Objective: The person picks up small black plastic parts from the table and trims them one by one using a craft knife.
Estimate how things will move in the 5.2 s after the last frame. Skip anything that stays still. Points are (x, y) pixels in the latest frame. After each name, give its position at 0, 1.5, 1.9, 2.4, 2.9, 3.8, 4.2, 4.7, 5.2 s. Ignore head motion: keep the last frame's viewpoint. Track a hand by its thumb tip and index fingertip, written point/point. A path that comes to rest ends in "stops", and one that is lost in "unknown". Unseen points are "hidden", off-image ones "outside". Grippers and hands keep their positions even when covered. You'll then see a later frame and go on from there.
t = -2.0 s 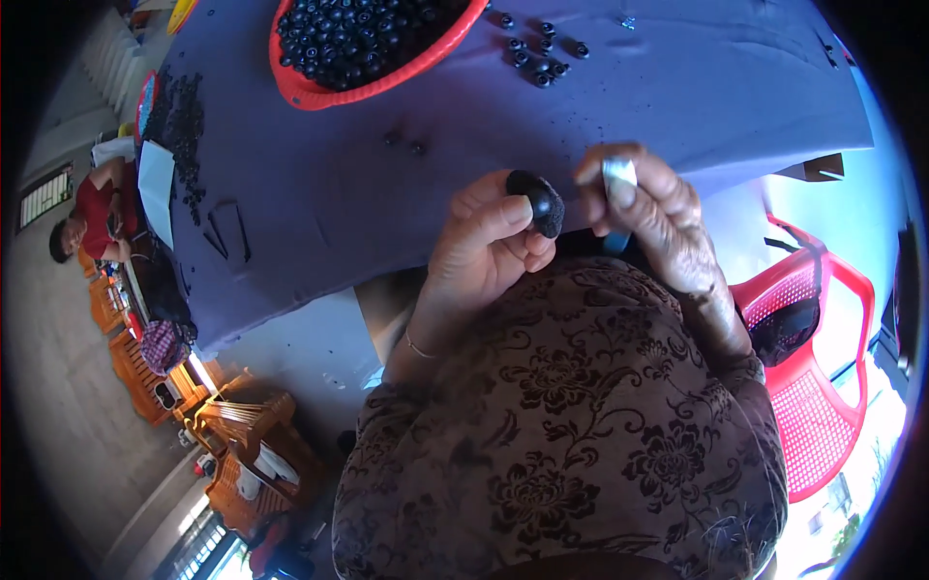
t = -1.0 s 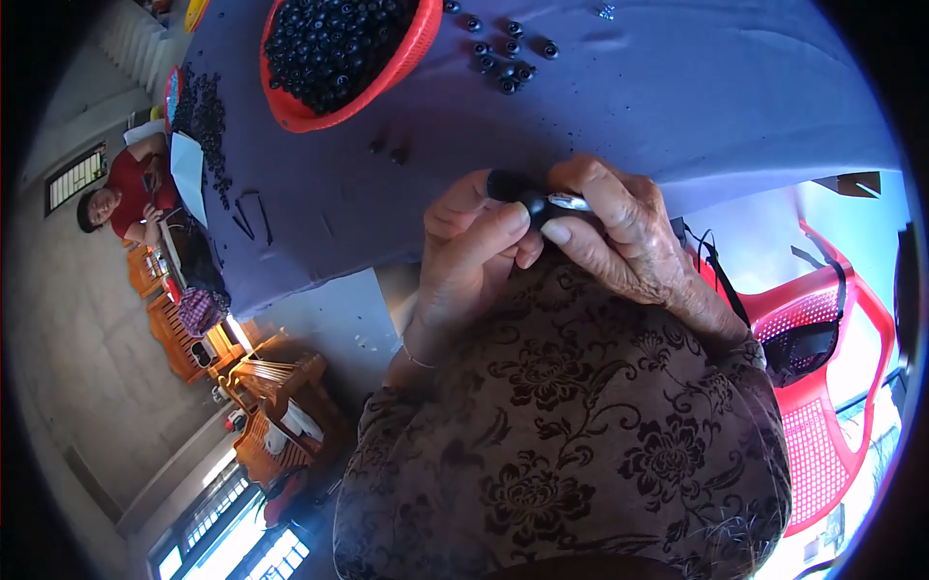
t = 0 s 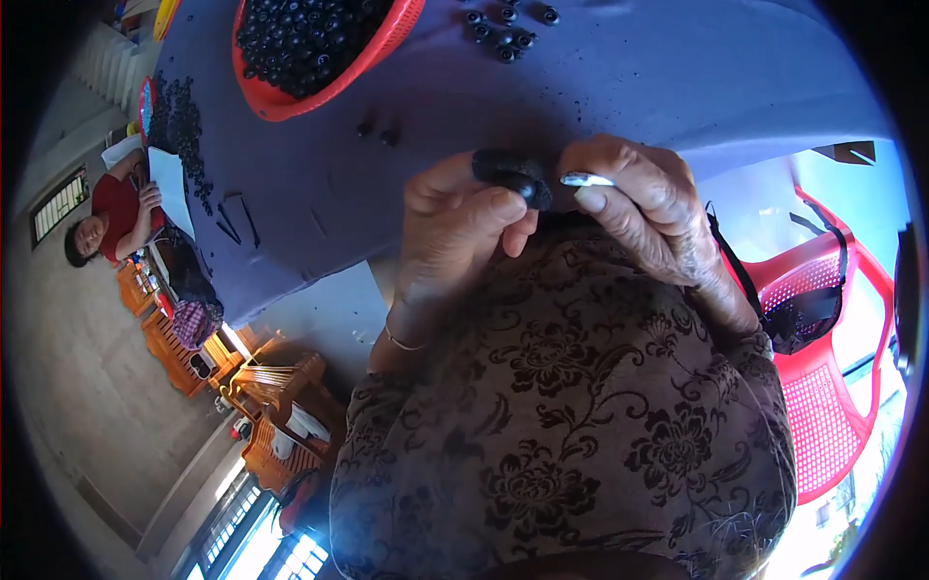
small round black plastic part: (521, 190) (516, 236) (513, 221) (497, 224) (495, 227) (485, 199) (496, 220) (490, 230) (495, 231)
craft knife with blue end: (601, 183) (560, 226) (556, 203) (540, 207) (537, 208) (522, 183) (531, 198) (544, 190) (528, 209)
left hand: (510, 202)/(518, 171) (525, 248)/(506, 203) (523, 235)/(510, 198) (499, 235)/(499, 202) (496, 236)/(494, 202) (475, 207)/(475, 174) (490, 227)/(489, 193) (476, 233)/(483, 205) (491, 233)/(506, 224)
right hand: (588, 198)/(575, 169) (552, 243)/(532, 207) (544, 226)/(526, 199) (533, 229)/(512, 204) (529, 230)/(512, 214) (510, 199)/(508, 200) (525, 225)/(518, 221) (515, 217)/(486, 160) (486, 236)/(478, 202)

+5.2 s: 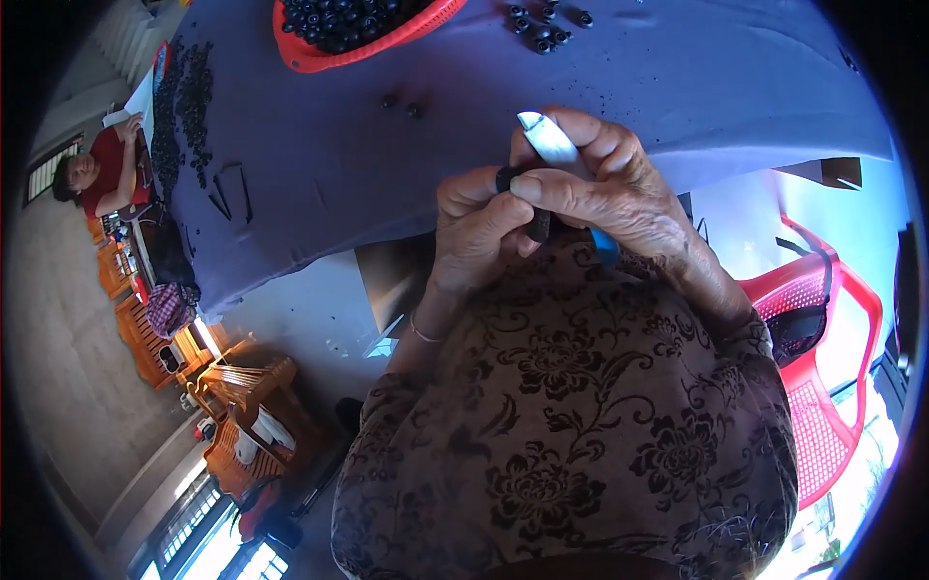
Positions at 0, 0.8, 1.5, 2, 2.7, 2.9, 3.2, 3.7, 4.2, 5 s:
small round black plastic part: (524, 202) (534, 248) (567, 229) (554, 195) (518, 141) (516, 139) (525, 137) (525, 133) (529, 150) (496, 148)
craft knife with blue end: (569, 171) (588, 248) (594, 222) (585, 184) (550, 132) (548, 134) (553, 128) (556, 132) (550, 140) (558, 138)
left hand: (520, 202)/(535, 196) (534, 259)/(529, 220) (558, 247)/(555, 208) (549, 212)/(544, 203) (513, 154)/(526, 154) (510, 150)/(524, 146) (518, 151)/(531, 149) (517, 144)/(530, 148) (522, 159)/(534, 168) (496, 162)/(505, 142)
right hand: (526, 192)/(518, 163) (580, 261)/(567, 244) (588, 231)/(574, 206) (581, 194)/(571, 188) (544, 134)/(561, 162) (542, 134)/(555, 160) (545, 128)/(555, 154) (548, 135)/(558, 157) (543, 141)/(551, 168) (555, 136)/(546, 160)

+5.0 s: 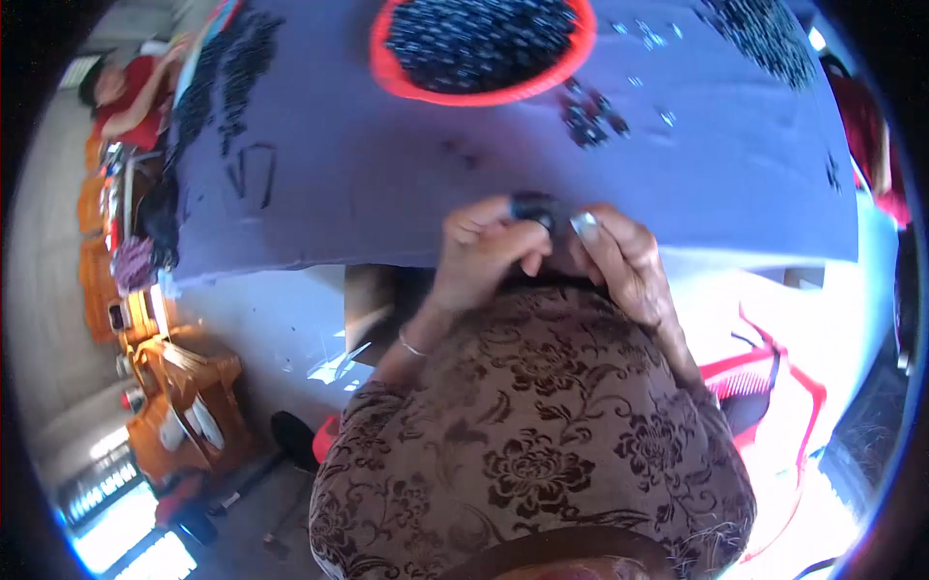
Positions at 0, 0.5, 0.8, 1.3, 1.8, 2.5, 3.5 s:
small round black plastic part: (540, 223) (564, 241) (573, 248) (583, 248) (572, 239) (539, 209) (591, 252)
craft knife with blue end: (588, 229) (612, 251) (602, 254) (600, 248) (589, 237) (600, 211) (628, 251)
left hand: (537, 234)/(548, 221) (563, 255)/(571, 220) (572, 256)/(576, 231) (576, 261)/(579, 248) (568, 252)/(568, 249) (537, 220)/(538, 200) (586, 250)/(589, 255)
right hand: (588, 227)/(573, 243) (612, 253)/(593, 246) (603, 258)/(593, 244) (599, 251)/(587, 233) (586, 240)/(576, 242) (580, 209)/(575, 182) (611, 249)/(597, 231)

